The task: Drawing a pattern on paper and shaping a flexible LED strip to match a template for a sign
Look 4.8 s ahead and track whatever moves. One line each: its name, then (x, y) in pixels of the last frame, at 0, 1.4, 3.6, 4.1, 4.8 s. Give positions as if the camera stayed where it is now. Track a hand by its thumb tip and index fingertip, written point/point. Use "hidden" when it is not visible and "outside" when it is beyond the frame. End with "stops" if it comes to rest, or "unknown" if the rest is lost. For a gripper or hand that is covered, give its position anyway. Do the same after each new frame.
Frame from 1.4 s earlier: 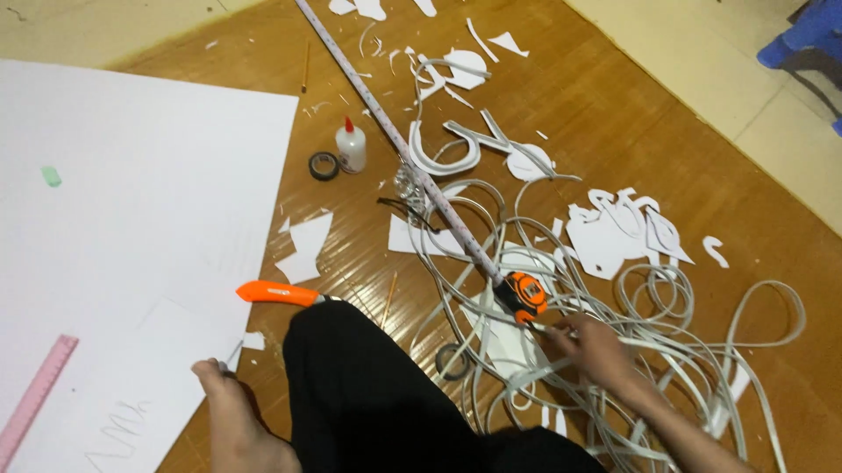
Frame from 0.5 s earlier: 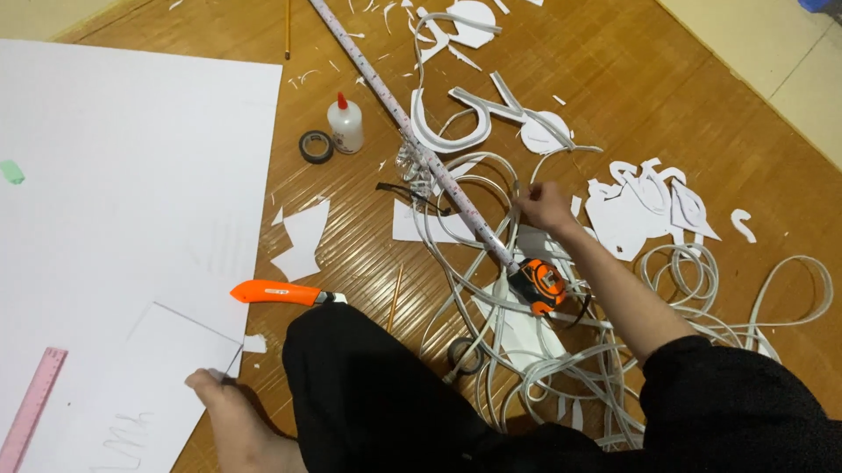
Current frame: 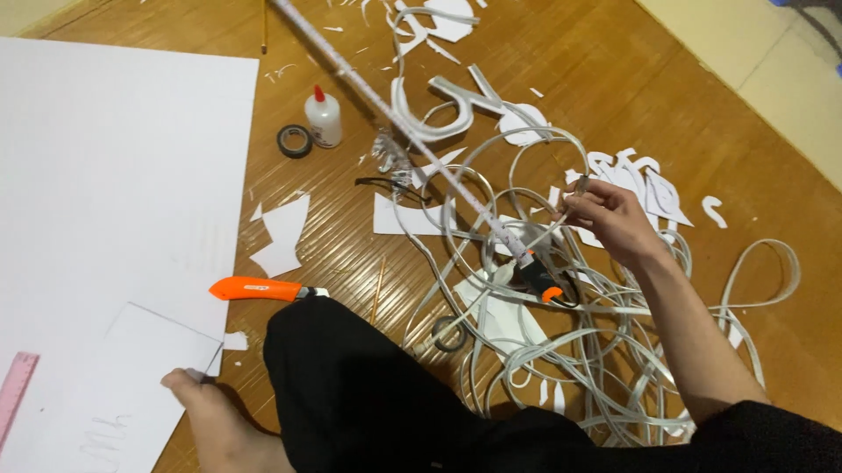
white flexible LED strip: (553, 138) (537, 105) hidden (583, 89) (432, 166)
white power cord with connector: hidden (767, 275) hidden (729, 202) (591, 275)
orange and black tape measure: (542, 282) (548, 246) stops
left hand: (159, 379)/(211, 365) (265, 417)/(205, 335) (518, 301)/(498, 305) (506, 294)/(458, 269) (479, 276)/(488, 269)
right hand: (570, 202)/(567, 204) (713, 7)/(708, 16) unknown

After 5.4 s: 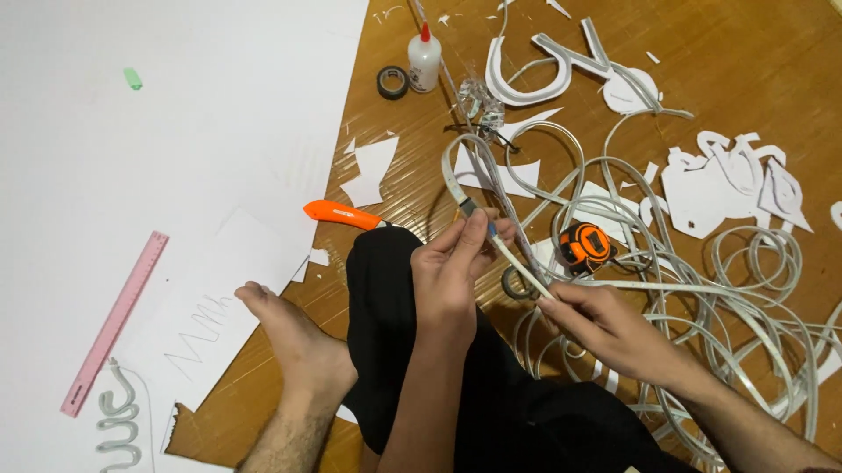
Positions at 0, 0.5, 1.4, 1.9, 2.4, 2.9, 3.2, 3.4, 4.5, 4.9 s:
white flexible LED strip: (463, 142) (484, 139) (457, 132) (475, 133) (503, 103) (562, 109) (481, 124) (333, 157) outside outside
white power cord with connector: (520, 267) (525, 283) (506, 303) (575, 322) (541, 374) (513, 417) (463, 437) (457, 432) stops
left hand: (480, 215)/(495, 214) (483, 222)/(500, 215) (448, 191)/(467, 186) (442, 198)/(457, 204) (436, 108)/(457, 111) (248, 312)/(261, 303) (375, 313)/(275, 298) (374, 323)/(268, 308) (336, 331)/(237, 299) (334, 345)/(245, 301)
right hand: (549, 303)/(555, 335) (541, 322)/(553, 358) (519, 317)/(502, 326) (595, 364)/(566, 362) unknown

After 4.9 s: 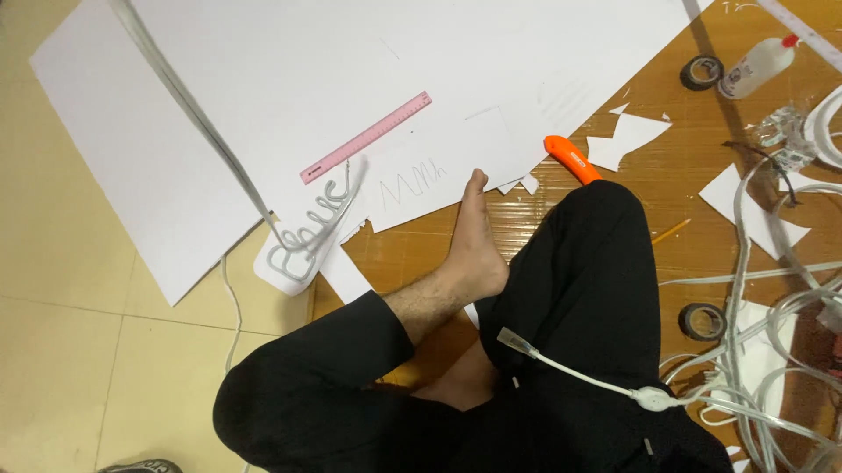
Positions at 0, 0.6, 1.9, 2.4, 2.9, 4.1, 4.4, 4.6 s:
white flexible LED strip: (197, 118) (498, 75) (378, 90) (360, 139) (327, 160) (285, 5) (385, 25) (401, 102)
left hand: (521, 250)/(481, 173) (347, 158)/(395, 139) (502, 170)/(482, 150) (209, 52)/(230, 46) (275, 235)/(259, 233) (297, 219)/(297, 207) (323, 224)/(323, 219) (333, 230)/(339, 227)

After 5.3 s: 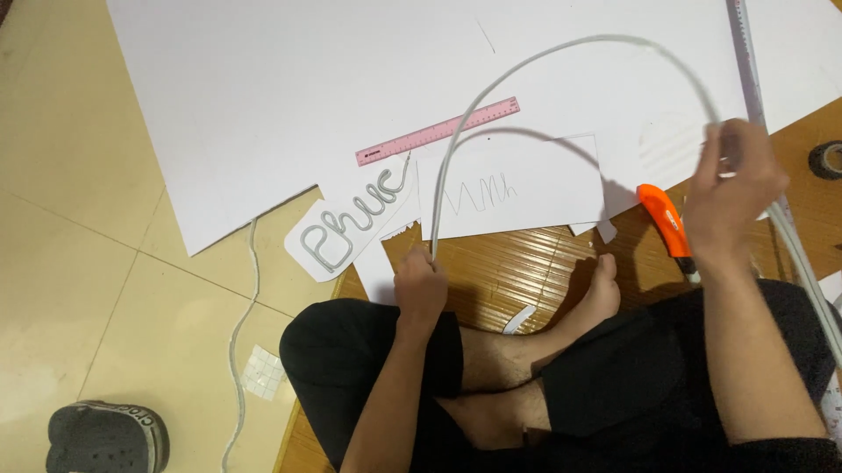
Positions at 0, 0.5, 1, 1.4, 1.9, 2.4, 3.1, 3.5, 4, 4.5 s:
white flexible LED strip: (605, 38) (616, 35) (521, 143) (522, 151) (518, 150) (519, 148) (511, 150) (506, 153) (507, 151) (509, 129)
left hand: (429, 262)/(430, 265) (449, 263)/(445, 258) (438, 276)/(434, 267) (437, 280)/(433, 274) (442, 274)/(433, 278) (441, 254)/(437, 259) (440, 261)/(426, 253) (443, 278)/(432, 281) (437, 280)/(437, 287) (429, 255)/(435, 266)
right hand: (715, 127)/(711, 127) (775, 135)/(778, 117) (654, 235)/(657, 238) (636, 251)/(654, 246) (617, 230)/(631, 214) (614, 236)/(623, 223) (612, 242)/(615, 228) (595, 218)/(612, 196) (590, 221)/(608, 199) (611, 213)/(612, 205)

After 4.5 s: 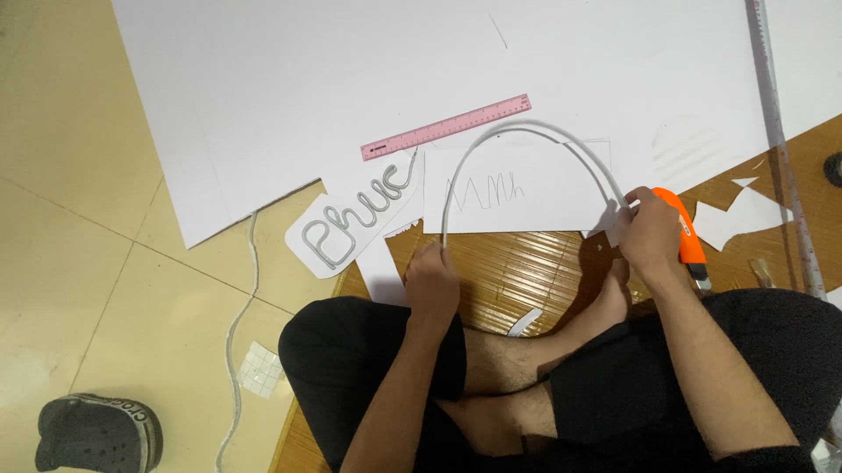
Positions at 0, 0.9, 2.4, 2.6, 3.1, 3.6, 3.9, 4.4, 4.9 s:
white flexible LED strip: (526, 124) (508, 101) (521, 127) (524, 126) (510, 127) (493, 125) (496, 105) (511, 87) (504, 98)
left hand: (438, 251)/(444, 263) (456, 240)/(457, 249) (451, 212)/(448, 215) (450, 210)/(450, 217) (447, 212)/(438, 215) (455, 248)/(444, 263) (448, 229)/(446, 237) (433, 214)/(432, 210) (438, 216)/(436, 211)
right hand: (626, 215)/(626, 206) (587, 208)/(594, 214) (617, 221)/(618, 221) (618, 221)/(620, 221) (602, 176)/(616, 166) (524, 155)/(542, 127) (575, 135)/(578, 133) (595, 121)/(598, 116) (569, 146)/(567, 135)

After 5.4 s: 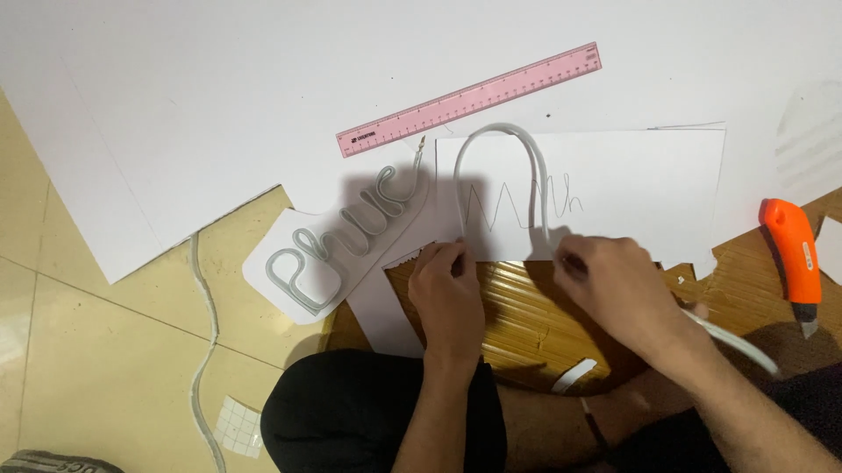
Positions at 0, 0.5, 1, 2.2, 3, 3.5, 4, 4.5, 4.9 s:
white flexible LED strip: (520, 131) (516, 141) (500, 154) (491, 170) (462, 188) (474, 184) (477, 183) (469, 183) (469, 185)
left hand: (468, 252)/(469, 246) (466, 255)/(469, 250) (460, 259)/(462, 255) (458, 246)/(454, 232) (461, 258)/(436, 216) (462, 264)/(444, 210) (462, 267)/(449, 216) (465, 265)/(452, 211) (467, 264)/(454, 211)
right hand: (566, 272)/(562, 262) (531, 253)/(540, 270) (562, 278)/(551, 250) (532, 230)/(527, 206) (497, 256)/(492, 246) (500, 257)/(492, 240) (505, 248)/(497, 201) (491, 243)/(485, 212) (490, 243)/(480, 213)

